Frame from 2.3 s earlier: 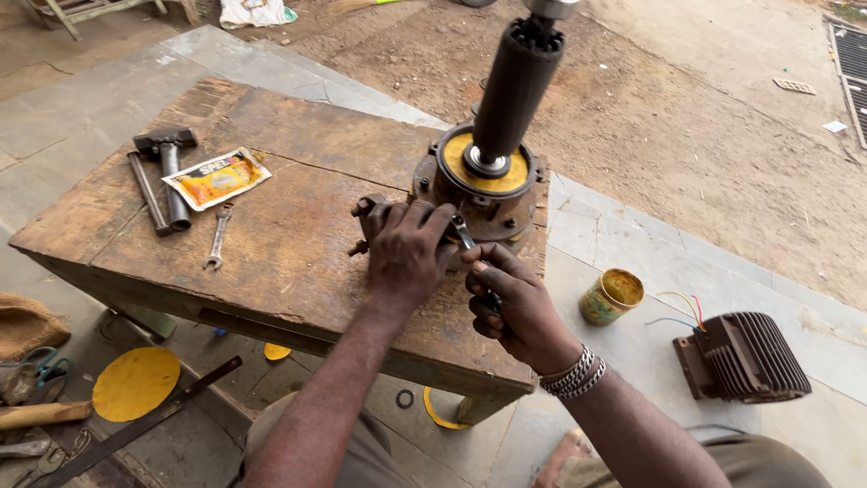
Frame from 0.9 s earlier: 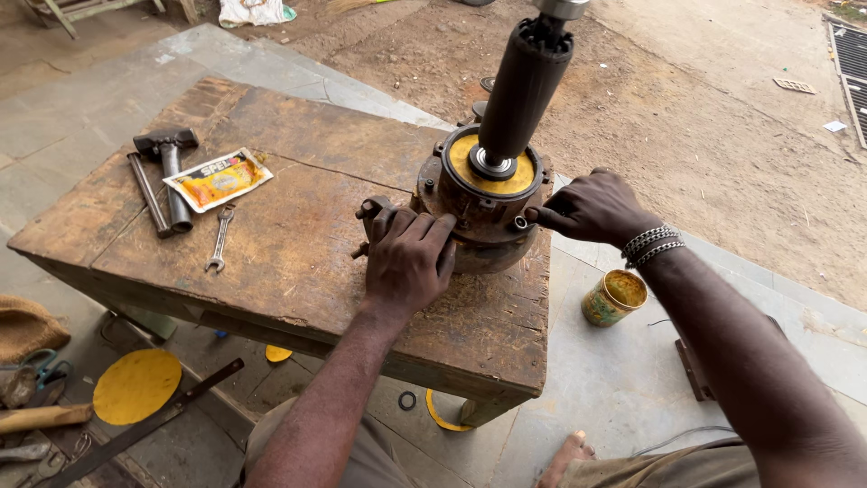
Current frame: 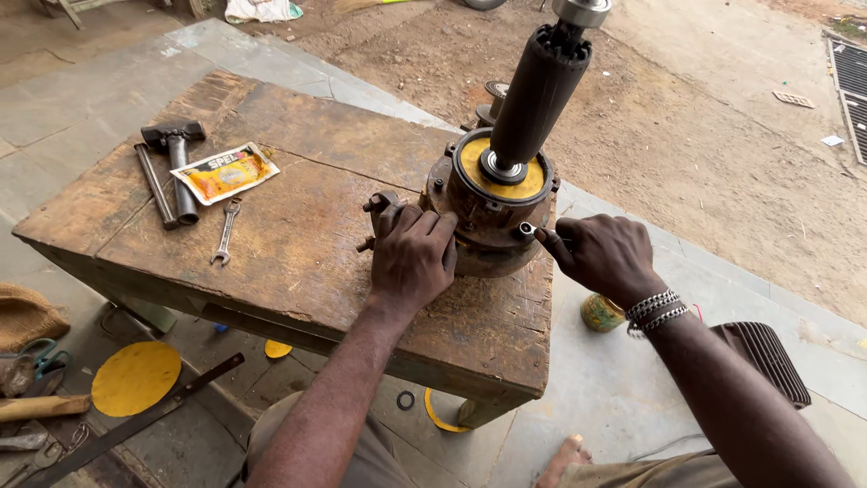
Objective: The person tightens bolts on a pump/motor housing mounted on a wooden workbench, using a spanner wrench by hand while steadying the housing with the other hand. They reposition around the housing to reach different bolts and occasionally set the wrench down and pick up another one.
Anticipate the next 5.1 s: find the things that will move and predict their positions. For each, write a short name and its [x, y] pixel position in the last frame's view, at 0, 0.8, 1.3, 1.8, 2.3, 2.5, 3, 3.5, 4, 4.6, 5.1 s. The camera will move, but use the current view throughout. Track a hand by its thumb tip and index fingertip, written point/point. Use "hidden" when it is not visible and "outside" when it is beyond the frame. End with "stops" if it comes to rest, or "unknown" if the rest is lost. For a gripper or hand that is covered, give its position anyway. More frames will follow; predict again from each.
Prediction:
large silver combination spanner: [576, 244] [567, 230] [575, 248] [503, 259] [543, 253] [599, 228] [569, 201] [585, 235] [574, 211] [561, 201] [571, 201]
left hand: [451, 237]/[449, 216] [461, 254]/[451, 224] [429, 246]/[451, 208] [401, 185]/[371, 163] [392, 212]/[368, 167] [394, 212]/[370, 164] [393, 215]/[367, 163] [431, 236]/[397, 177] [463, 255]/[409, 190] [518, 247]/[415, 191] [532, 250]/[431, 204]
right hand: [539, 235]/[579, 256] [533, 236]/[573, 235] [542, 245]/[589, 266] [509, 286]/[514, 253] [548, 254]/[535, 257] [579, 215]/[588, 241] [547, 190]/[584, 211] [555, 250]/[587, 251] [546, 219]/[583, 230] [533, 215]/[563, 211] [551, 222]/[588, 207]

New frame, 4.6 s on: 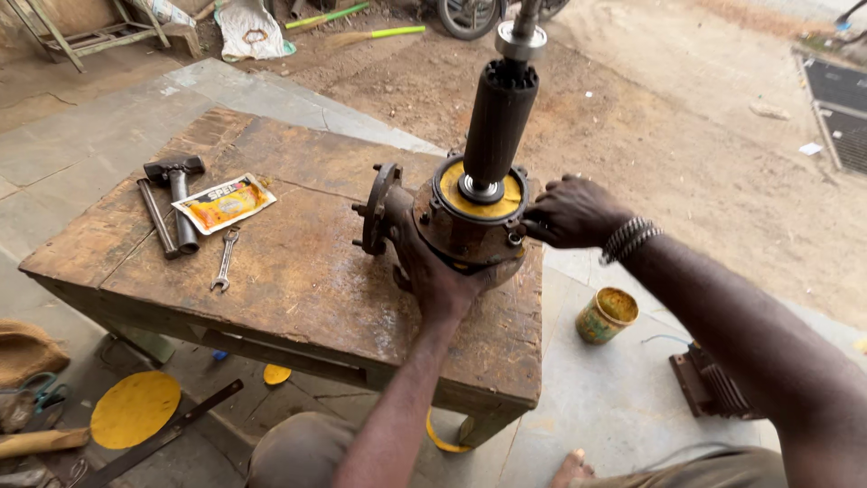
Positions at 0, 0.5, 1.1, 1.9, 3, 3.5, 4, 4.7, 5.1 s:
rusty pump housing with upright rotor shaft: [477, 203] [477, 203] [480, 202] [452, 200] [460, 201] [463, 202] [454, 194] [450, 192] [452, 187]
large silver combination spanner: [545, 217] [554, 217] [542, 257] [469, 244] [551, 227] [549, 238] [501, 263] [430, 247] [523, 283]
left hand: [506, 262]/[405, 213] [519, 264]/[420, 224] [481, 270]/[400, 195] [466, 279]/[379, 201] [480, 269]/[380, 213] [511, 269]/[408, 229] [477, 264]/[378, 212] [446, 264]/[381, 211] [452, 260]/[377, 214]
right hand: [519, 231]/[547, 227] [536, 237]/[570, 222] [524, 260]/[545, 269] [483, 258]/[486, 258] [512, 222]/[547, 246] [526, 248]/[568, 250] [503, 284]/[499, 243] [452, 288]/[439, 243] [527, 275]/[524, 290]

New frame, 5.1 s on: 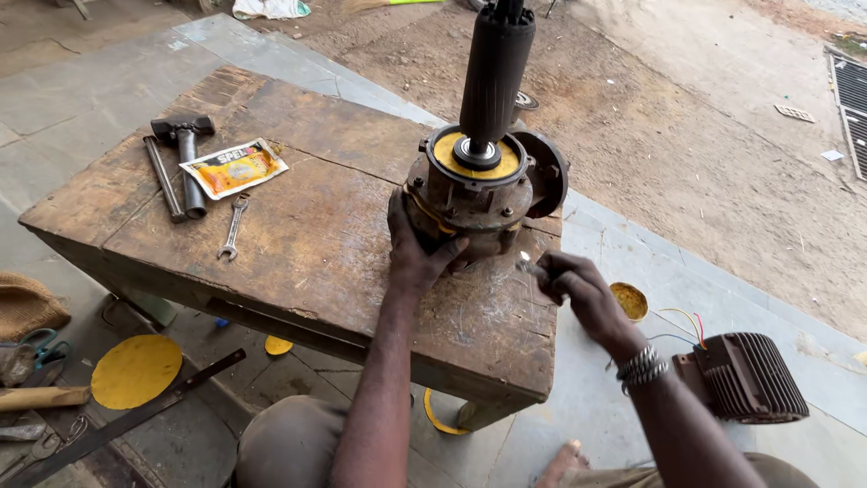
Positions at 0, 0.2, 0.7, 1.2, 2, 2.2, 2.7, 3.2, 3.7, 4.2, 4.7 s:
large silver combination spanner: [542, 274] [575, 224] [548, 188] [555, 221] [552, 197] [557, 202] [539, 232] [532, 227] [604, 188] [579, 198] [565, 179]
left hand: [468, 244]/[393, 190] [471, 240]/[396, 194] [492, 255]/[403, 196] [506, 248]/[410, 201] [506, 249]/[411, 198] [499, 252]/[414, 192] [511, 228]/[417, 183] [493, 237]/[420, 183] [456, 206]/[418, 186] [493, 248]/[416, 185] [494, 245]/[417, 184]
right hand: [548, 266]/[542, 282] [562, 213]/[565, 231] [528, 172]/[566, 194] [518, 228]/[562, 243] [526, 216]/[572, 217] [529, 218]/[554, 217] [520, 235]/[552, 249] [526, 231]/[542, 234] [595, 190]/[598, 201] [581, 209]/[576, 197] [574, 183]/[557, 180]

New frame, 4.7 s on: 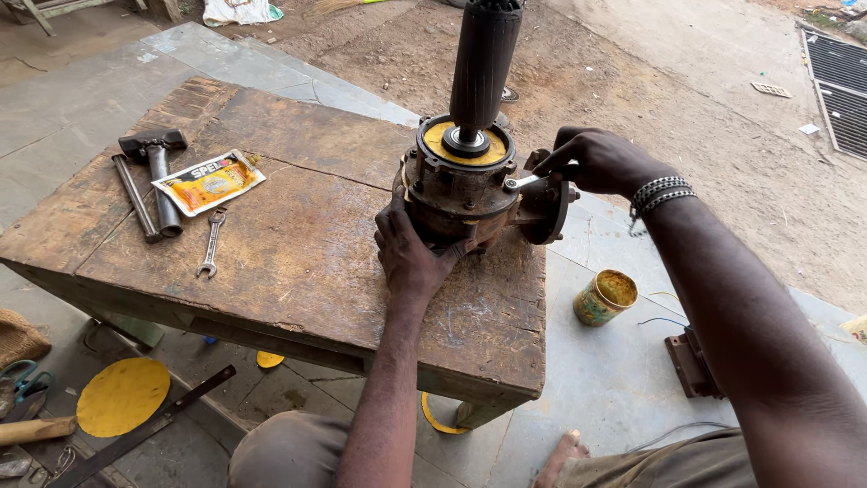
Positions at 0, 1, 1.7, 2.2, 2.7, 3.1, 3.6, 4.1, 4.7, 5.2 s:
rusty pump housing with upright rotor shaft: [465, 157] [462, 158] [463, 158] [462, 158] [458, 159] [462, 157] [462, 158] [462, 158] [465, 159] [431, 164]
large silver combination spanner: [546, 172] [472, 200] [473, 207] [486, 207] [499, 187] [593, 216] [565, 188] [521, 230] [559, 145] [539, 227]
left hand: [479, 244]/[397, 187] [455, 235]/[392, 190] [462, 240]/[393, 191] [464, 242]/[394, 192] [465, 244]/[392, 192] [476, 249]/[394, 194] [475, 250]/[393, 197] [475, 248]/[393, 196] [483, 241]/[395, 181] [383, 233]/[365, 151]
right hand: [555, 175]/[538, 173] [434, 221]/[449, 206] [461, 214]/[474, 203] [487, 204]/[481, 196] [479, 190]/[515, 168] [590, 208]/[585, 197] [574, 175]/[565, 177] [511, 223]/[502, 216] [550, 138]/[548, 139] [518, 207]/[528, 220]

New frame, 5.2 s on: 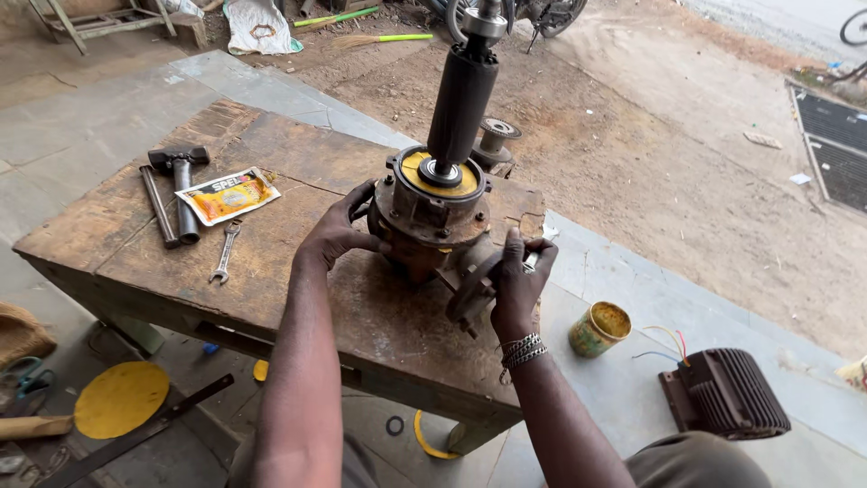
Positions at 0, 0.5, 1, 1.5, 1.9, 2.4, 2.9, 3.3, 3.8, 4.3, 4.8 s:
rusty pump housing with upright rotor shaft: [438, 190] [445, 197] [456, 200] [505, 194] [456, 202] stops
large silver combination spanner: [536, 253] [525, 280] [518, 291] [493, 287] [338, 249] [369, 268] [374, 272] [375, 203] [398, 214] [396, 220] [390, 218]
left hand: [389, 251]/[376, 174] [379, 234]/[376, 208] [384, 220]/[369, 180] [484, 269]/[494, 237] [360, 236]/[372, 240] [395, 255]/[400, 255] [391, 257]/[407, 253] [374, 192]/[382, 201] [425, 242]/[411, 227] [417, 243]/[403, 227] [415, 246]/[402, 228]
right hand: [517, 233]/[527, 246] [485, 278]/[515, 280] [488, 292]/[499, 291] [508, 337]/[515, 273] [462, 314]/[475, 275] [462, 313]/[477, 280] [459, 318]/[474, 284] stops

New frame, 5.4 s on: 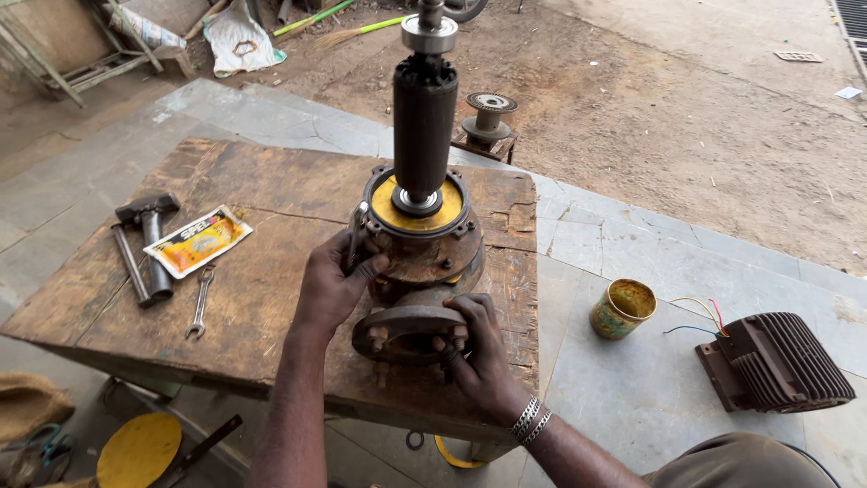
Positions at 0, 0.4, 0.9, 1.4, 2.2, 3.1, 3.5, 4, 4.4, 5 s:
large silver combination spanner: [355, 240] [316, 231] [321, 290] [322, 296] [320, 298] [333, 309] [330, 222] [319, 292] [323, 294] [330, 227]
left hand: [380, 254]/[373, 249] [328, 230]/[336, 242] [317, 288]/[303, 288] [317, 296]/[310, 297] [316, 295]/[308, 291] [334, 303]/[342, 296] [339, 223]/[353, 229] [324, 276]/[339, 278] [335, 277]/[346, 280] [349, 230]/[361, 241]

